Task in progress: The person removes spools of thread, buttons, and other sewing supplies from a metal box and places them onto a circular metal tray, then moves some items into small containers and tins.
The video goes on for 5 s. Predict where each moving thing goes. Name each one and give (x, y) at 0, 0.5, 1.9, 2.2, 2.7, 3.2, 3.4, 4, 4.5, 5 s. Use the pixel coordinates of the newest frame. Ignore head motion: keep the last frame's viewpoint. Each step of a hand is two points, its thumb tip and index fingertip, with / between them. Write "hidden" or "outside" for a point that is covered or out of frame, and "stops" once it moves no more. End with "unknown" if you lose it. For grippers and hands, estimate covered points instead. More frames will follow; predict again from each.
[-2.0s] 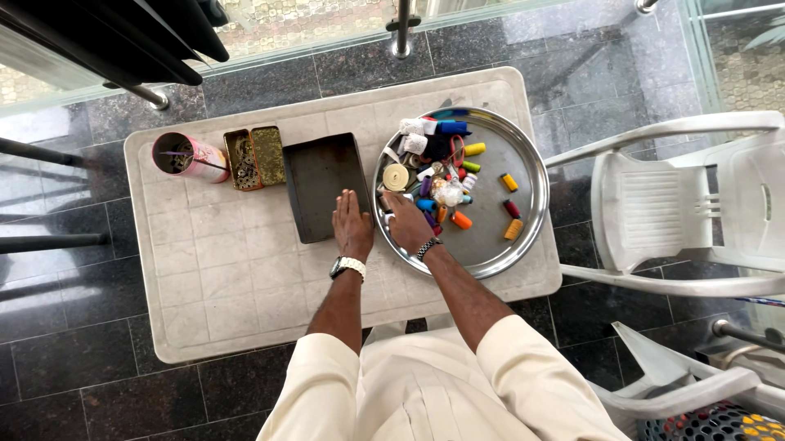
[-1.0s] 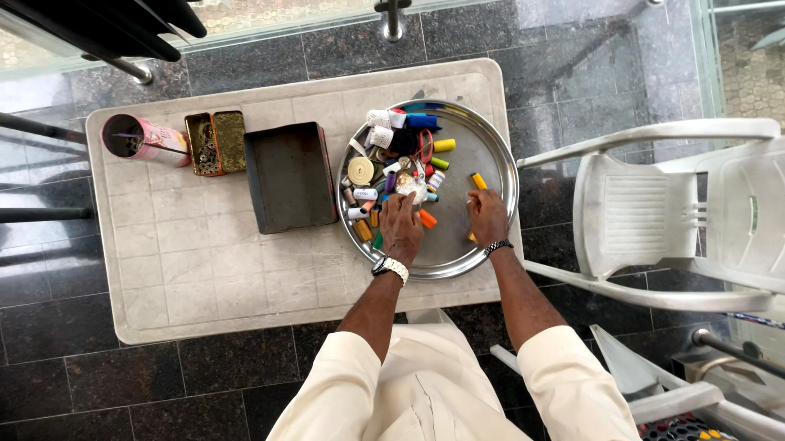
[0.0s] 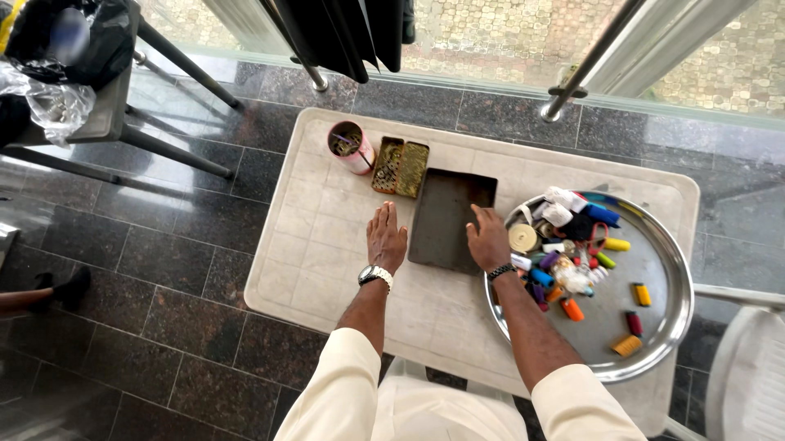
small orange hinged tin: (400, 168) (400, 168) (388, 167) (387, 164) (396, 159) (446, 176) (477, 194) (565, 260) (600, 307) (597, 317)
bunch of metal bobbins and parts with a green packet: (388, 169) (388, 169) (375, 169) (373, 166) (381, 164) (431, 182) (461, 197) (547, 261) (580, 307) (577, 318)
left hand: (405, 228)/(391, 203) (377, 200)/(363, 186) (368, 195)/(365, 180) (368, 193)/(364, 180) (376, 189)/(372, 175) (421, 197)/(417, 184) (448, 211)/(444, 193) (518, 269)/(519, 243) (550, 306)/(552, 280) (546, 315)/(547, 288)
right hand: (470, 223)/(475, 204) (394, 205)/(395, 194) (386, 194)/(392, 191) (388, 193)/(391, 191) (399, 187)/(403, 184) (448, 208)/(450, 207) (470, 222)/(474, 221) (542, 285)/(551, 283) (571, 327)/(583, 326) (626, 354)/(633, 350)

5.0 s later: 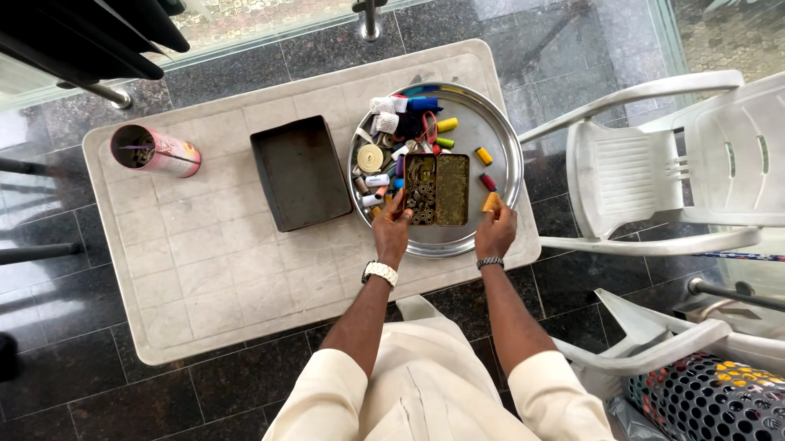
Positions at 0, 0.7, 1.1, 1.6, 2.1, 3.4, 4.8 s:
small orange hinged tin: (437, 189) (426, 187) (398, 184) (397, 185) (402, 186) (430, 174) (480, 176)
mustard thread spool: (489, 202) (469, 196) hidden hidden hidden hidden hidden
maroon thread spool: (487, 183) (469, 182) (441, 177) hidden hidden hidden hidden
golden yellow thread spool: (483, 156) (483, 156) (483, 156) (483, 156) (465, 162) hidden (446, 136)
bunch of metal bobbins and parts with a green packet: (421, 198) (412, 197) (386, 195) (385, 196) (389, 196) (420, 184) (477, 176)
left hand: (412, 211)/(401, 188) (405, 212)/(392, 193) (381, 213)/(365, 196) (381, 213)/(367, 196) (386, 212)/(370, 193) (413, 199)/(401, 181) (467, 181)/(458, 166)
right hand: (491, 207)/(495, 201) (466, 198)/(477, 177) (427, 188)/(445, 175) (460, 171)/(460, 160) (466, 171)/(470, 159) (450, 172)/(453, 158) (472, 207)/(477, 192)

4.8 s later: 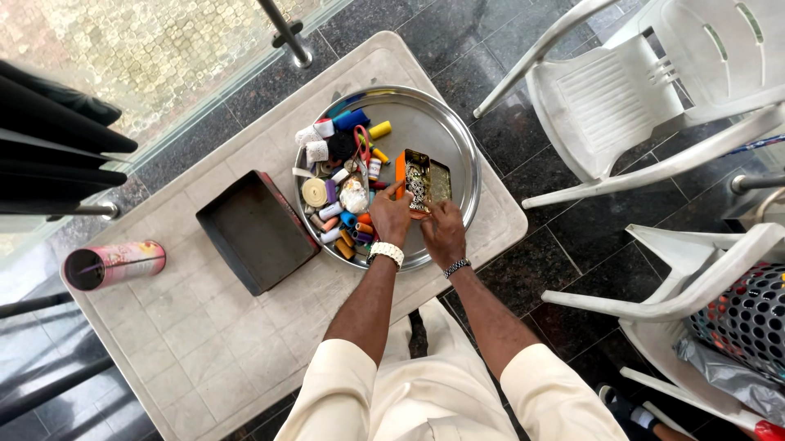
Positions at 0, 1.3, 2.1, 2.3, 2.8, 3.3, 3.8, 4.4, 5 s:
small orange hinged tin: (424, 183) (442, 179) (426, 178) (428, 177) (441, 172) (445, 177) (450, 173) (451, 179) (436, 183)
bunch of metal bobbins and parts with a green packet: (417, 186) hidden (447, 165) (451, 160) (452, 176) stops
left hand: (411, 192)/(400, 179) (431, 165)/(418, 163) (402, 160)/(413, 164) (404, 161)/(416, 165) (411, 165)/(416, 166) (422, 176)/(418, 170) (425, 174)/(412, 161) (426, 188)/(413, 162) (411, 195)/(393, 168)
right hand: (426, 217)/(427, 200) (422, 213)/(439, 201) (424, 204)/(439, 193) (426, 197)/(440, 189) (458, 176)/(469, 163) (476, 167)/(475, 158) (475, 164)/(485, 152) (474, 178)/(482, 154) (460, 181)/(466, 154)

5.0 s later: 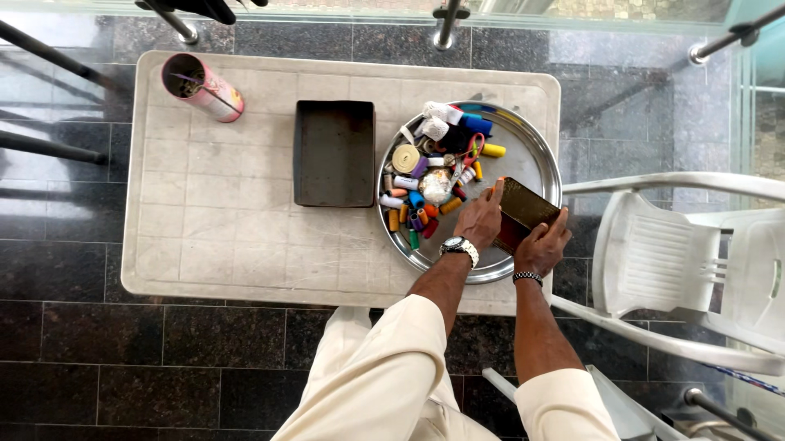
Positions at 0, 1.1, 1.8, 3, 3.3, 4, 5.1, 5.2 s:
small orange hinged tin: (525, 213) (251, 163) (234, 147) (238, 151) (239, 150) (238, 137) stops
left hand: (497, 209)/(498, 177) (247, 163)/(270, 160) (246, 177)/(244, 162) (236, 185)/(233, 160) (237, 188)/(234, 158) (235, 183)/(218, 150) (196, 146)/(169, 98) (195, 145)/(167, 98)
right hand: (546, 225)/(568, 207) (279, 184)/(276, 160) (247, 187)/(231, 180) (256, 192)/(245, 187) (258, 194)/(246, 184) (250, 196)/(241, 168) (231, 165)/(215, 136) (225, 157)/(205, 125)

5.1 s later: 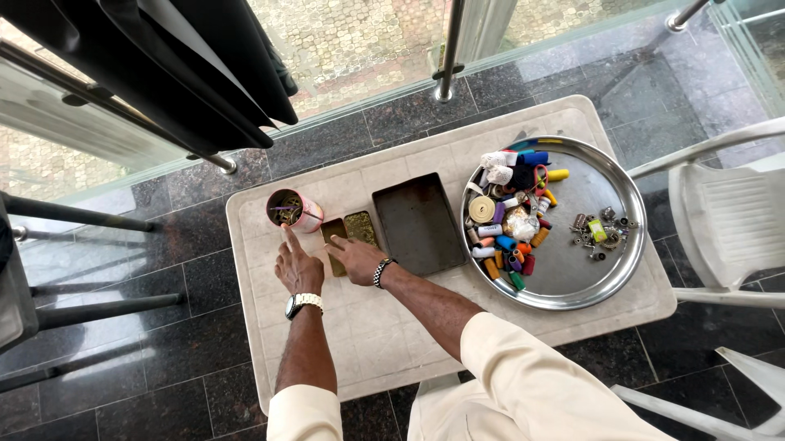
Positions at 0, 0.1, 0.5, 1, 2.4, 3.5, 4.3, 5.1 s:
pink cylindrical tin: (293, 211) (293, 211) (293, 211) (295, 225) (416, 191) (584, 245) hidden (586, 244)
bunch of metal bobbins and parts with a green packet: (599, 233) (599, 233) (599, 233) (599, 233) (599, 233) (599, 233) (621, 213) (618, 213)
left hand: (311, 260)/(282, 226) (310, 260)/(280, 225) (304, 254)/(279, 225) (294, 249)/(292, 237) (437, 195)/(392, 178) (597, 269)/(566, 225) (614, 231)/(613, 208) (599, 258)/(576, 239)
right hand: (353, 268)/(329, 246) (345, 263)/(320, 239) (325, 247)/(289, 224) (319, 250)/(307, 241) (425, 209)/(426, 201) (574, 248)/(605, 237) (580, 248)/(605, 222) (589, 252)/(611, 216)

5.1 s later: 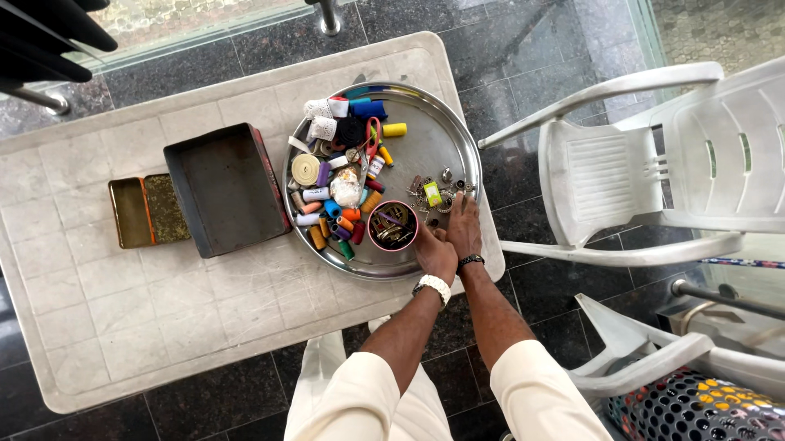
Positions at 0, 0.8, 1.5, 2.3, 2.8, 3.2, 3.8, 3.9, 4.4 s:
bunch of metal bobbins and parts with a green packet: (437, 195) (433, 192) (427, 187) (438, 179) (436, 173) (437, 164) (436, 167) (434, 164) (435, 174)
left hand: (442, 238)/(422, 217) (443, 213)/(408, 195) (429, 212)/(397, 201) (440, 197)/(410, 178) (440, 189)/(415, 171) (441, 179)/(421, 162) (437, 189)/(417, 180) (436, 185)/(418, 174) (397, 278)/(396, 274)
right hand: (439, 230)/(459, 192) (450, 207)/(463, 175) (443, 218)/(461, 202) (468, 182)/(462, 194) (464, 165)/(460, 178) (459, 158)/(455, 167) (436, 202)/(436, 196) (434, 197)/(436, 189) (430, 253)/(436, 216)

